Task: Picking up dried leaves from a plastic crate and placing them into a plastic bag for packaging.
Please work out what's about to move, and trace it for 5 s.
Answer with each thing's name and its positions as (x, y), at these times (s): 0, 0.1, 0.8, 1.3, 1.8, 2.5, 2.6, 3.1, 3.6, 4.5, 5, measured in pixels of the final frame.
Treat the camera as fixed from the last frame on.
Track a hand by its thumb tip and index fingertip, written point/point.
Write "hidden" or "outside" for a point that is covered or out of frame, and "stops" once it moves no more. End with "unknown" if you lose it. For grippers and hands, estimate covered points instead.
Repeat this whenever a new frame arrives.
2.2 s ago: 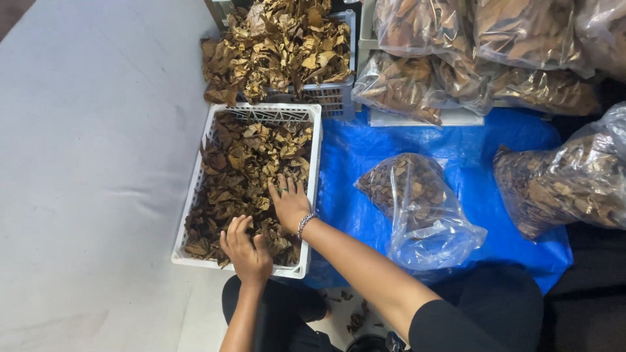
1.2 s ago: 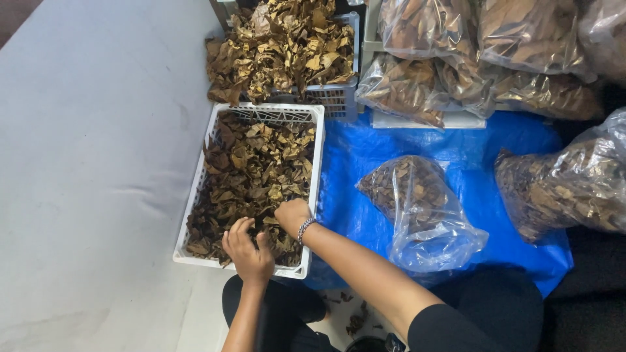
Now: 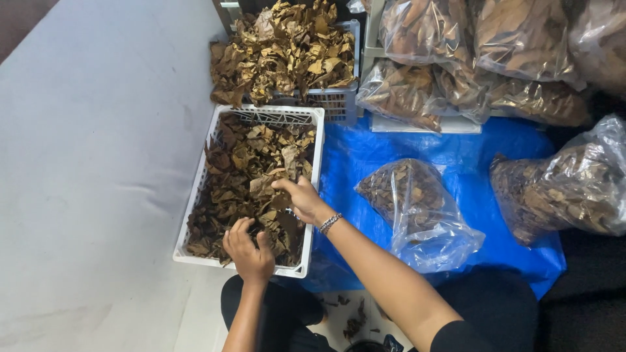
handful of dried leaves: (277, 186) (281, 187) (424, 300) (441, 246) (436, 238) hidden hidden hidden hidden hidden hidden
left hand: (264, 232)/(254, 220) (264, 233)/(254, 221) (267, 253)/(258, 236) (436, 273)/(407, 239) (406, 238)/(407, 238) (409, 262)/(403, 249) (405, 264)/(409, 254) (401, 253)/(412, 253) (398, 239)/(404, 234) (410, 244)/(383, 231) (389, 260)/(399, 260)
right hand: (283, 186)/(284, 181) (284, 189)/(283, 181) (420, 304)/(412, 288) (443, 238)/(433, 237) (442, 244)/(443, 226) (412, 249)/(410, 245) (412, 245)/(410, 240) (394, 220)/(396, 220) (419, 215)/(423, 218) (400, 239)/(403, 216) (399, 230)/(406, 197)

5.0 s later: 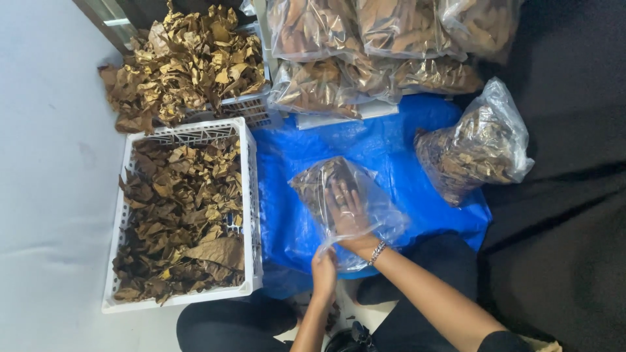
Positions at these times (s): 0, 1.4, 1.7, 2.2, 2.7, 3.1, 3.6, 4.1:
partly filled clear plastic bag: (347, 203) (353, 208) (353, 207) (351, 207) (354, 211) (353, 211) (347, 214) (337, 223)
left hand: (327, 252)/(337, 249) (329, 227)/(339, 221) (333, 225)/(339, 216) (318, 216)/(322, 209) (324, 224)/(336, 225) (330, 224)/(334, 218) (311, 236)/(303, 230) (226, 262)/(220, 259)
right hand: (329, 221)/(327, 188) (332, 222)/(324, 196) (327, 217)/(322, 195) (322, 226)/(330, 224) (317, 229)/(325, 227) (310, 227)/(316, 226) (344, 226)/(334, 218) (314, 339)/(311, 329)

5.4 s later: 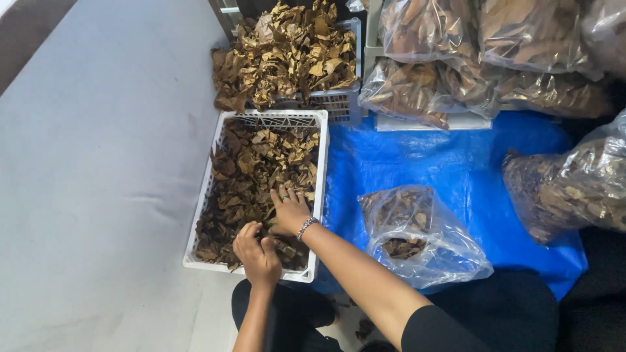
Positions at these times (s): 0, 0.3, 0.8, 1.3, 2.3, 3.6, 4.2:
handful of dried leaves: hidden hidden hidden (270, 189) (277, 176) (379, 286) (432, 267)
left hand: (267, 238)/(262, 224) (266, 239)/(262, 224) (265, 240)/(259, 225) (265, 240)/(259, 225) (266, 237)/(258, 225) (264, 249)/(256, 232) (363, 262)/(343, 234)
right hand: (270, 230)/(273, 191) (281, 228)/(282, 211) (284, 218)/(286, 220) (278, 203)/(278, 184) (276, 183)/(284, 155) (383, 282)/(363, 263) (435, 262)/(428, 258)

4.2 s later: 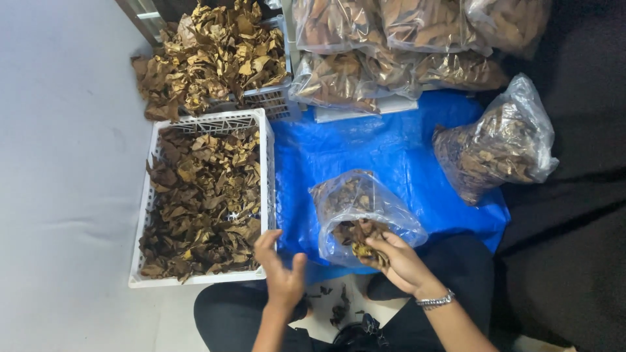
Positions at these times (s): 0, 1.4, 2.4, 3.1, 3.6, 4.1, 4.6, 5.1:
partly filled clear plastic bag: (364, 215) (366, 215) (365, 212) (362, 211) (363, 213) (369, 225) (368, 228) (371, 219)
left hand: (298, 253)/(280, 230) (336, 249)/(340, 242) (347, 247)/(352, 247) (337, 243)/(342, 243) (347, 245)/(351, 240) (328, 217)/(328, 219) (343, 226)/(342, 222) (346, 246)/(330, 238)
right hand: (372, 241)/(366, 239) (330, 213)/(337, 182) (327, 214)/(342, 182) (341, 229)/(332, 203) (332, 226)/(326, 205) (338, 208)/(339, 202) (341, 230)/(348, 232) (353, 217)/(358, 219)

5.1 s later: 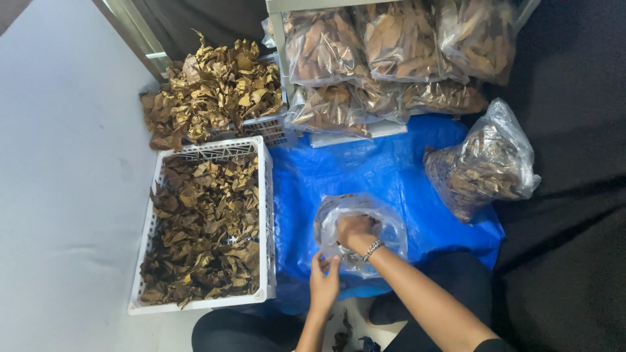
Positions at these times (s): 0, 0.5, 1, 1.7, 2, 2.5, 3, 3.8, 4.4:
partly filled clear plastic bag: (360, 233) (353, 231) (348, 230) (357, 232) (367, 232) (367, 233) (376, 217) stops
left hand: (337, 260)/(321, 253) (324, 243)/(331, 240) (336, 243)/(323, 240) (329, 238)/(329, 239) (341, 241)/(342, 237) (341, 232)/(336, 230) (338, 215)/(334, 211) (326, 258)/(313, 248) (203, 259)/(196, 253)
right hand: (343, 232)/(348, 235) (333, 235)/(336, 228) (331, 229)/(329, 234) (337, 243)/(342, 240) (335, 242)/(343, 239) (343, 233)/(355, 233) (390, 190)/(391, 176) (366, 255)/(361, 241) (312, 318)/(307, 310)

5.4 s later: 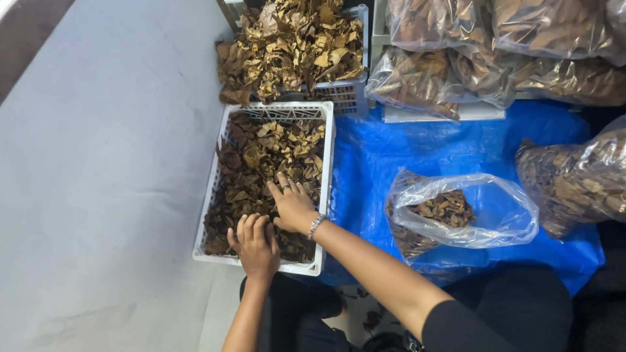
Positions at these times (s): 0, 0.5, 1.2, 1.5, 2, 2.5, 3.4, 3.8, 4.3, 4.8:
handful of dried leaves: hidden hidden hidden hidden hidden hidden (277, 200) (311, 194) (497, 194) (479, 202)
right hand: (277, 218)/(271, 183) (284, 226)/(281, 206) (286, 213)/(295, 188) (282, 216)/(290, 196) (291, 217)/(301, 188) (287, 232)/(297, 213) (287, 203)/(277, 188) (302, 202)/(299, 191) (485, 191)/(473, 175) (467, 209)/(469, 187)

